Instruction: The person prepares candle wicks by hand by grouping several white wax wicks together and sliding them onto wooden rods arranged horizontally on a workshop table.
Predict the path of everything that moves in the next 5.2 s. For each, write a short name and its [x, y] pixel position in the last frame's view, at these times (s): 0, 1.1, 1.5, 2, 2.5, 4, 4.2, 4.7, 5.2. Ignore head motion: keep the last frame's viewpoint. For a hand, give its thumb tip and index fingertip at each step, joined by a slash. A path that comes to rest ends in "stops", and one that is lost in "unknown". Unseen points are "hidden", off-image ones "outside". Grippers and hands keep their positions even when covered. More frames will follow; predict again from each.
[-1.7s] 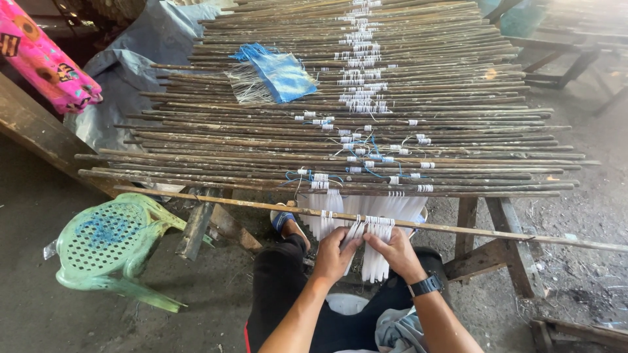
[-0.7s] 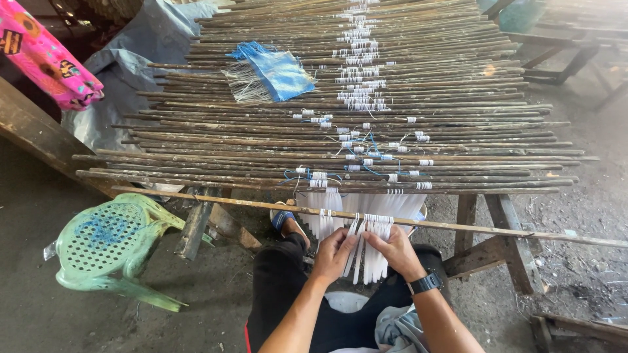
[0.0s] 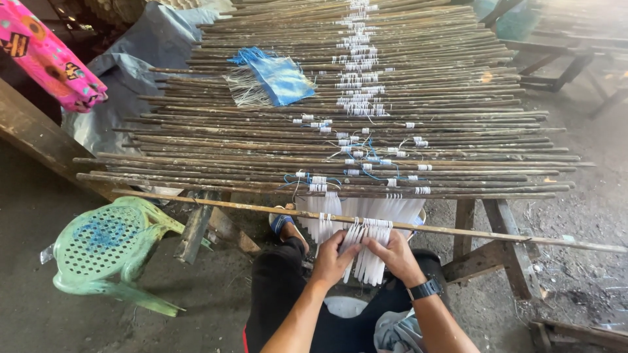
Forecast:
bunch of white wax wicks: [351, 245] [346, 253] [344, 257] [342, 254] [344, 250] stops
left hand: [362, 244]/[359, 239] [363, 247]/[362, 245] [363, 247]/[362, 244] [355, 241]/[355, 243] [341, 234]/[339, 231] [356, 243]/[355, 243] [357, 248]/[358, 245] [352, 254]/[355, 253] [350, 254]/[356, 257]
right hand: [364, 242]/[368, 248] [364, 242]/[366, 243] [363, 240]/[365, 240] [364, 235]/[362, 239] [372, 244]/[376, 246] [364, 242]/[364, 243] [362, 239]/[360, 240] [364, 236]/[358, 234] [365, 235]/[361, 232]

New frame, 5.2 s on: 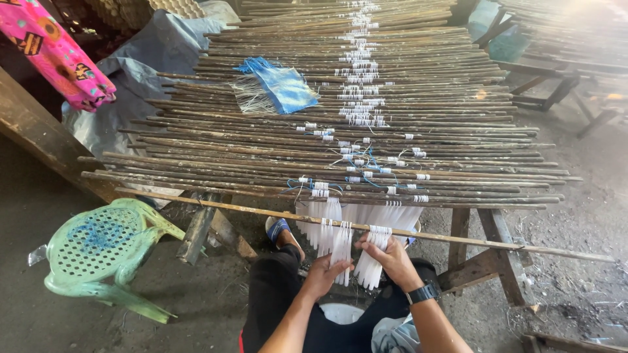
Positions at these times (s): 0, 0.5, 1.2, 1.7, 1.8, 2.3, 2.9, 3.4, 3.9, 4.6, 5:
bunch of white wax wicks: [341, 253] [340, 250] [340, 232] [340, 232] [340, 232] [340, 232] [350, 243] stops
left hand: [349, 261]/[353, 265] [348, 267]/[351, 267] [355, 312]/[337, 296] [365, 247]/[360, 242] [368, 247]/[361, 242] [364, 249]/[359, 246] [361, 244]/[356, 247] [362, 249]/[360, 250] [364, 251]/[361, 252] [368, 252]/[362, 244] [370, 250]/[366, 250]
right hand: [363, 243]/[359, 240] [363, 246]/[361, 236] [364, 248]/[362, 244] [364, 252]/[361, 244] [366, 251]/[364, 245] [368, 251]/[369, 245] [372, 251]/[371, 244] [369, 252]/[370, 239] [367, 248]/[371, 249] [368, 247]/[362, 243] [369, 246]/[368, 245]

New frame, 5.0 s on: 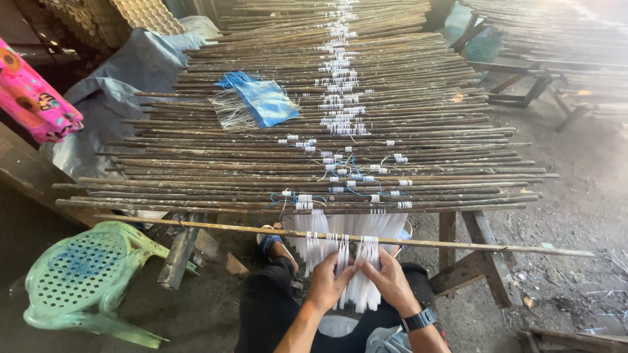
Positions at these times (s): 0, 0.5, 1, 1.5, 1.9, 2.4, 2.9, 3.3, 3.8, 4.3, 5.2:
bunch of white wax wicks: [366, 273] [363, 275] [365, 275] [365, 274] [365, 272] [363, 274] [364, 273] [365, 271] [364, 269] [363, 262] [360, 249]
bunch of white wax wicks: [339, 258] [338, 258] [339, 259] [338, 256] [337, 255] [331, 255] [327, 254] [327, 254] [326, 255] [320, 251] [320, 251]
left hand: [360, 263]/[356, 263] [357, 263]/[355, 263] [357, 266]/[356, 263] [356, 266]/[357, 260] [356, 266]/[359, 253] [359, 268]/[361, 263] [354, 266]/[356, 251] [354, 275]/[354, 265] [309, 248]/[303, 240] [253, 287]/[238, 274] outside/[255, 326]
right hand: [359, 259]/[359, 257] [359, 260]/[357, 257] [359, 262]/[358, 256] [359, 261]/[357, 256] [356, 261]/[377, 266] [350, 261]/[362, 270] [353, 261]/[348, 257] [353, 259]/[353, 262] [356, 258]/[351, 250] [364, 267]/[365, 256] [426, 322]/[433, 318]

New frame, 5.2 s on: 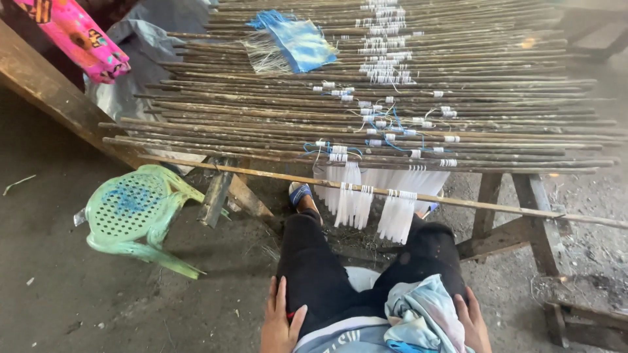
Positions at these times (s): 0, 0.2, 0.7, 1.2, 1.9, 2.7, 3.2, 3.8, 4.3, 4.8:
bunch of white wax wicks: [396, 216] [396, 216] [396, 226] [394, 238] [392, 235] [397, 240] stops
bunch of white wax wicks: [354, 206] [354, 206] [354, 206] [354, 206] [366, 219] [369, 235] stops
left hand: [303, 305]/[282, 278] [302, 305]/[279, 279] [381, 240]/[371, 215] [382, 234]/[385, 219] [375, 221]/[363, 211] [380, 241]/[377, 227] [375, 241]/[374, 232] [377, 244]/[377, 230] [379, 242]/[377, 227] [381, 239]/[376, 236]
right hand: [459, 293]/[466, 289] [457, 295]/[465, 286] [389, 225]/[394, 214] [385, 228]/[386, 231] [389, 222]/[393, 230] [387, 227]/[381, 228] [387, 230]/[381, 227] [388, 228]/[381, 231] [389, 224]/[382, 234] [386, 229]/[384, 229]

